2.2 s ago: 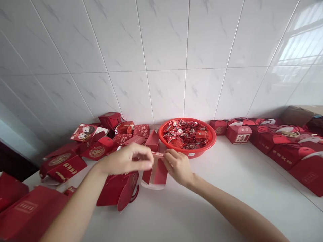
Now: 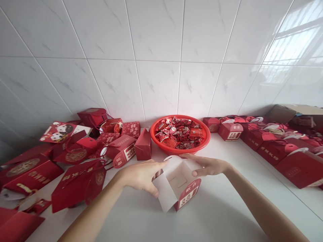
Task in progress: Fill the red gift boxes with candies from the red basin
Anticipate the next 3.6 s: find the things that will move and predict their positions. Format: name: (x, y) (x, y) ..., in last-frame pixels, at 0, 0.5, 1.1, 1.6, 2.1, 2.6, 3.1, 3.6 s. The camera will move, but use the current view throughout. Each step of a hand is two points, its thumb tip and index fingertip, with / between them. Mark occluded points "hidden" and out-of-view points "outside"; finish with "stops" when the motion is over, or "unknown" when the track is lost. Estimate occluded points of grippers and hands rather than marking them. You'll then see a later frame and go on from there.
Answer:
small red gift box with white label: (182, 186) (188, 180) stops
left hand: (158, 200)/(171, 166) (167, 193)/(175, 159) (178, 140)/(179, 135) (175, 132)/(179, 130) (185, 127)/(186, 128) (178, 137)/(183, 132) (181, 134)/(182, 136) (186, 124)/(183, 129)
right hand: (193, 175)/(178, 157) (208, 163)/(197, 155) (185, 126)/(184, 126) (186, 128)/(186, 127) (182, 127)/(185, 128) (191, 125)/(193, 123) (196, 121)/(197, 122) (187, 122)/(189, 124)

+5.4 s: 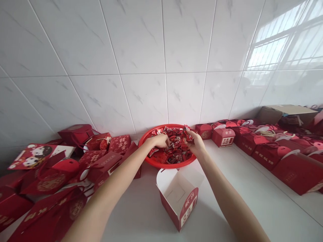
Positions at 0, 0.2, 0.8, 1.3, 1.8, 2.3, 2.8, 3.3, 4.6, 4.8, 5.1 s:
handful of red wrapped candies: (188, 135) (189, 135) (196, 133) (196, 133) (195, 132) (194, 132) (193, 132) (191, 132) (185, 162) (178, 202) (178, 202)
red candy packet with white edges: hidden hidden hidden hidden hidden hidden (167, 124) (165, 127) (160, 148) (162, 152) (160, 158)
right hand: (186, 129)/(187, 131) (185, 130)/(187, 131) (197, 127)/(199, 130) (197, 128)/(199, 131) (195, 127)/(195, 130) (193, 126)/(194, 130) (193, 127)/(193, 130) (191, 127)/(192, 130) (178, 160)/(180, 162) (176, 172)/(182, 176) (177, 182)/(179, 181)

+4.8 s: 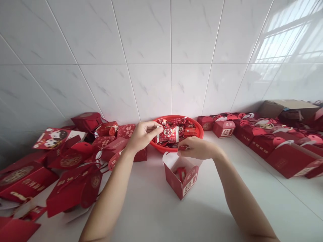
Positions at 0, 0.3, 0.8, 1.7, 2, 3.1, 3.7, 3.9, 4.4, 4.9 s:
small red gift box with white label: (182, 175) (182, 175) (182, 175) (180, 187) (176, 190) (176, 191) (184, 177) (209, 164) (234, 137) (234, 137)
red candy packet with white edges: (168, 134) (166, 140) (186, 153) (180, 188) hidden hidden hidden hidden hidden hidden
left hand: (166, 129)/(163, 132) (165, 132)/(162, 136) (177, 144)/(177, 144) (170, 187)/(172, 165) (170, 178)/(171, 166) (182, 190)/(177, 176) (191, 171)/(186, 165) (194, 175)/(192, 160) (190, 184)/(191, 176) (189, 183)/(190, 176)
right hand: (179, 153)/(184, 157) (180, 161)/(181, 160) (186, 151)/(184, 151) (195, 181)/(189, 164) (194, 184)/(178, 180) (183, 188)/(187, 174) (186, 177)/(186, 164) (210, 158)/(211, 152) (225, 132)/(236, 128) (224, 134)/(243, 126)

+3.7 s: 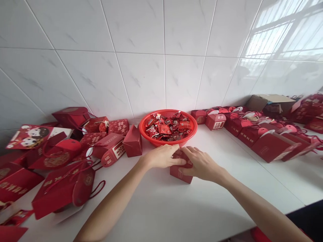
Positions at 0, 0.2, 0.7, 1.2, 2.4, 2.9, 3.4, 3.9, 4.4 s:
small red gift box with white label: (182, 167) (204, 153) (225, 129) (228, 127) stops
red gift box with cord handles: (109, 149) (109, 149) (109, 149) (109, 149) (109, 149) (109, 149) (110, 149) (114, 140) (135, 155)
left hand: (187, 162)/(181, 157) (189, 166)/(187, 152) (186, 174)/(186, 167) (184, 173)/(185, 167) (181, 180)/(182, 172) (124, 142)/(127, 135) (106, 163)/(108, 136) (105, 133)/(107, 134) (129, 138)/(130, 143)
right hand: (182, 168)/(182, 157) (204, 150)/(205, 144) (217, 125)/(226, 121) (216, 127)/(233, 119) (206, 130)/(206, 124) unknown

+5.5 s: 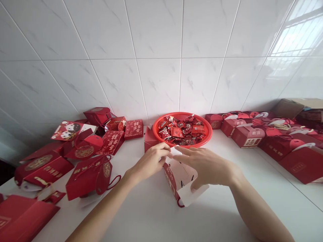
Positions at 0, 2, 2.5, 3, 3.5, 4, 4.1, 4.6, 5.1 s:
red gift box with cord handles: (181, 180) (187, 173) (184, 167) stops
bunch of red and gold wrapped candies: hidden hidden hidden (186, 121) (199, 119) (199, 120) (199, 120) (193, 121) (197, 119)
small red and white wrapped candy: hidden hidden hidden hidden (173, 126) (179, 123) (177, 120) (181, 119) hidden
right hand: (189, 190)/(175, 165) (203, 180)/(183, 151) (189, 126)/(187, 125) (186, 121)/(187, 121) (199, 117)/(202, 119) (200, 117)/(201, 117) (200, 117)/(201, 117) (193, 118)/(194, 118) (197, 117)/(199, 117)

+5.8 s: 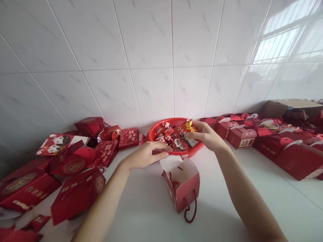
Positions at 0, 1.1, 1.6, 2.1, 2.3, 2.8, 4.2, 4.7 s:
red gift box with cord handles: (182, 184) (180, 188) (181, 192) (177, 189) (177, 191) (179, 184) (191, 176) hidden
bunch of red and gold wrapped candies: (188, 131) (180, 188) hidden hidden hidden hidden hidden hidden
left hand: (170, 156)/(175, 153) (170, 196)/(169, 184) unknown
right hand: (184, 136)/(184, 131) (201, 187)/(181, 167) (187, 176)/(184, 160) (191, 174)/(186, 169) (190, 184)/(186, 182) (195, 177)/(200, 175) (184, 155)/(188, 158) unknown

